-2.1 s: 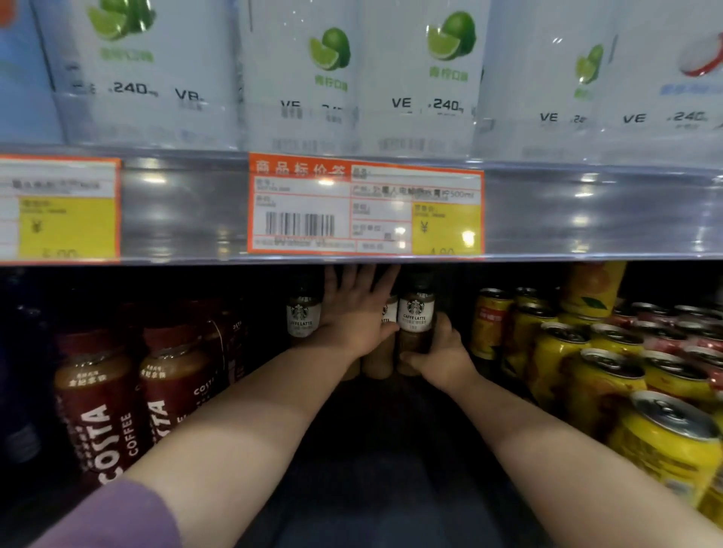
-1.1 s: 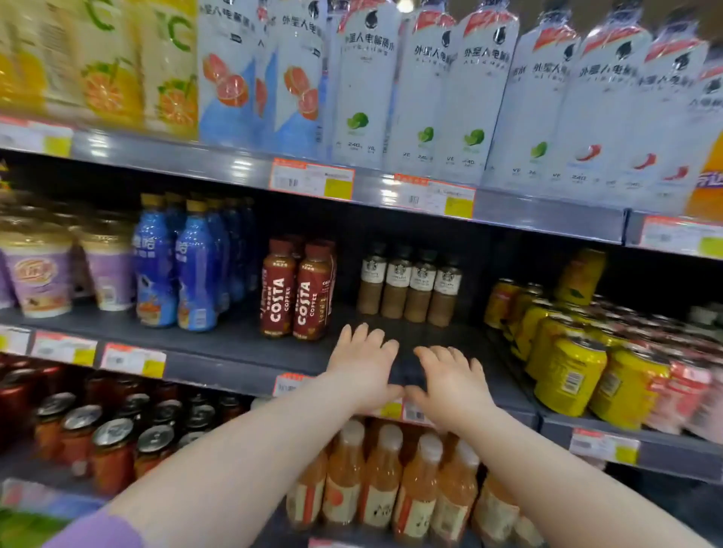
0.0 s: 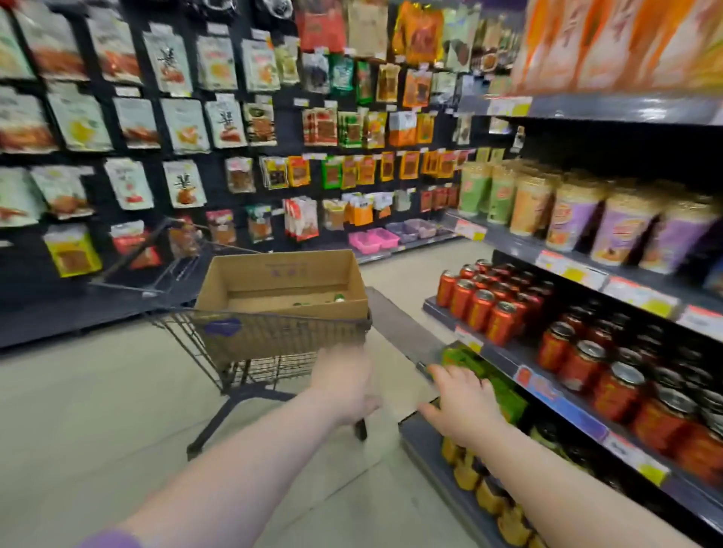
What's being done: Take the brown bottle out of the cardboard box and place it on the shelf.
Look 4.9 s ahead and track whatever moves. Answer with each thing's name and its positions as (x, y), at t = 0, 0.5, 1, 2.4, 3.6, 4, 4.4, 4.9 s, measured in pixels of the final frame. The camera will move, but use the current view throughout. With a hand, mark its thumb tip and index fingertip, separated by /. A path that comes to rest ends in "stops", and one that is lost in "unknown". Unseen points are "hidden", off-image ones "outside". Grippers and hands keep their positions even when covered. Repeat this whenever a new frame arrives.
brown Starbucks latte bottle: hidden (286, 304) (286, 304) (286, 330) (278, 332) (279, 295) (311, 281) (368, 305)
brown Starbucks latte bottle: hidden (302, 303) (302, 303) (299, 313) (301, 307) (300, 280) (320, 266) (369, 296)
left hand: (384, 396)/(369, 353) (259, 356)/(244, 331) (282, 290)/(268, 273) (281, 309)/(274, 308) (282, 308)/(271, 313) (282, 276)/(273, 276) (312, 264)/(305, 260) (367, 286)/(364, 276)
right hand: (415, 396)/(426, 361) (296, 349)/(303, 328) (307, 288)/(310, 276) (298, 312)/(308, 312) (294, 307)/(304, 306) (294, 275)/(308, 275) (317, 263)/(330, 260) (369, 287)/(385, 290)

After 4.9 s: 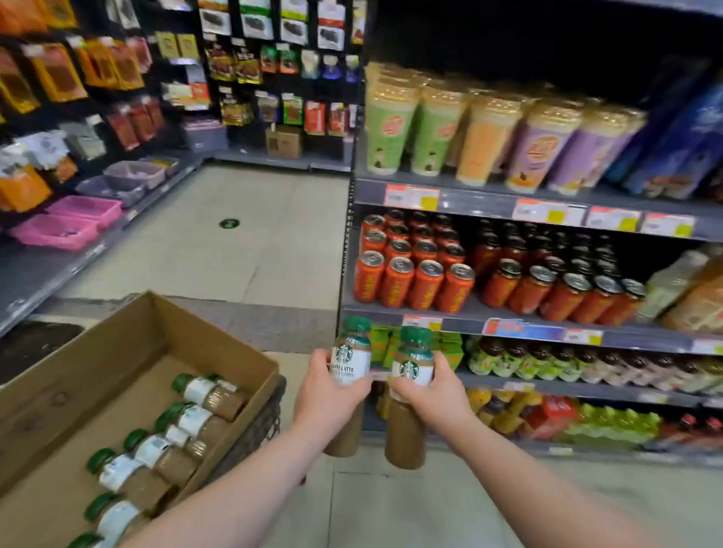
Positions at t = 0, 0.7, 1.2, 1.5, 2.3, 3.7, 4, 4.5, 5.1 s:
brown Starbucks latte bottle: (349, 385) outside outside outside outside outside outside outside outside
brown Starbucks latte bottle: (409, 395) outside outside outside outside outside outside outside outside
left hand: (370, 375)/(341, 357) outside outside outside outside outside outside outside outside
right hand: (390, 379)/(408, 362) outside outside outside outside outside outside outside outside

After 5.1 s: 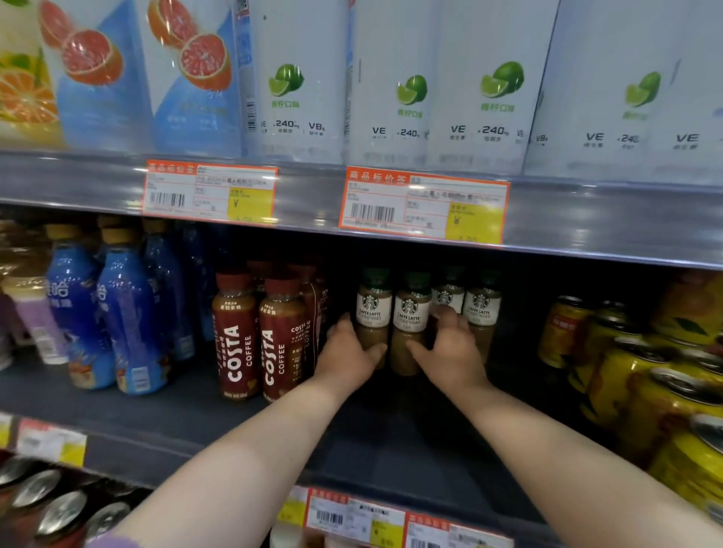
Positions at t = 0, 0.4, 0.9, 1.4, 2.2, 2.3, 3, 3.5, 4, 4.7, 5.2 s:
left hand: (384, 345)/(351, 312) (359, 412)/(341, 365) outside unknown
right hand: (409, 342)/(432, 307) (355, 405)/(349, 358) outside unknown

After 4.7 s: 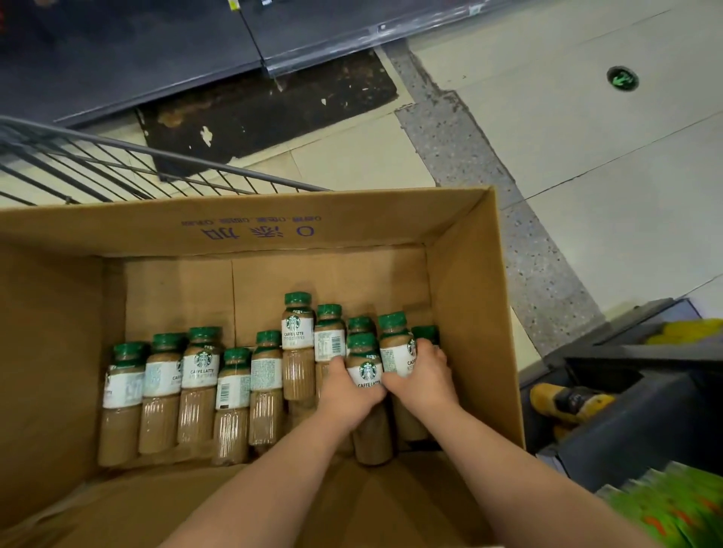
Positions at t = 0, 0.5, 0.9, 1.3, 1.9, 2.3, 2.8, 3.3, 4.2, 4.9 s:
brown Starbucks latte bottle: (367, 395) (319, 405) outside hidden hidden hidden hidden hidden hidden hidden
brown Starbucks latte bottle: (401, 373) (402, 402) outside hidden hidden hidden hidden hidden hidden hidden
left hand: (383, 388)/(358, 364) (344, 395)/(315, 348) (298, 546)/(275, 467) unknown
right hand: (383, 374)/(409, 349) (378, 395)/(412, 365) outside/(453, 509) unknown

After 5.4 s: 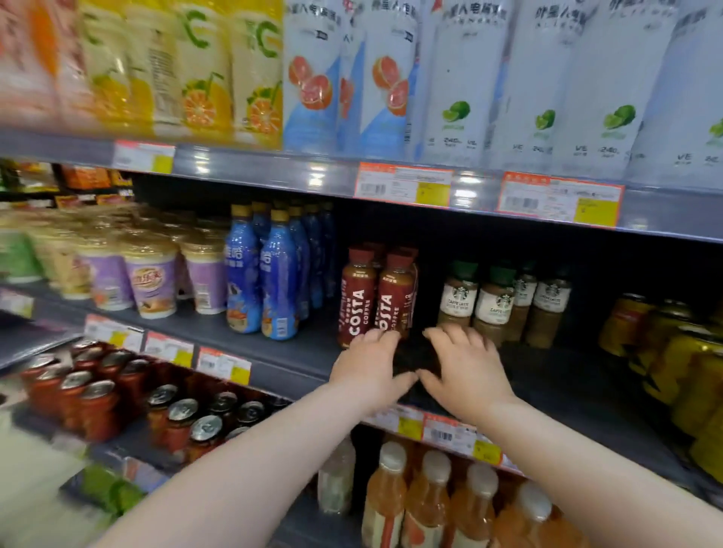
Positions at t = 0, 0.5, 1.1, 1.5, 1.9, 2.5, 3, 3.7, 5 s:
left hand: (416, 369)/(398, 327) outside outside outside outside outside outside outside outside
right hand: (414, 362)/(420, 320) outside/(15, 460) outside outside outside outside outside outside outside

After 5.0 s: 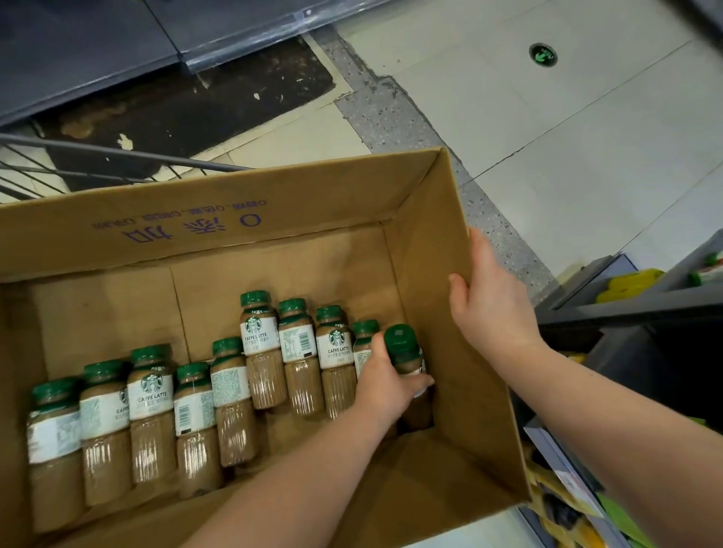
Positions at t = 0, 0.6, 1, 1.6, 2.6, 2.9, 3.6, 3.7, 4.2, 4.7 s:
brown Starbucks latte bottle: (409, 375) (321, 403) (254, 434) (257, 429) hidden hidden hidden hidden hidden hidden
brown Starbucks latte bottle: (368, 359) (368, 359) (375, 379) (373, 376) outside hidden hidden hidden hidden hidden
left hand: (435, 379)/(398, 336) (341, 398)/(313, 352) (278, 423)/(254, 388) (276, 420)/(255, 386) outside unknown
right hand: (452, 271)/(463, 220) (446, 284)/(407, 236) (361, 370)/(368, 330) (349, 386)/(375, 331) outside unknown

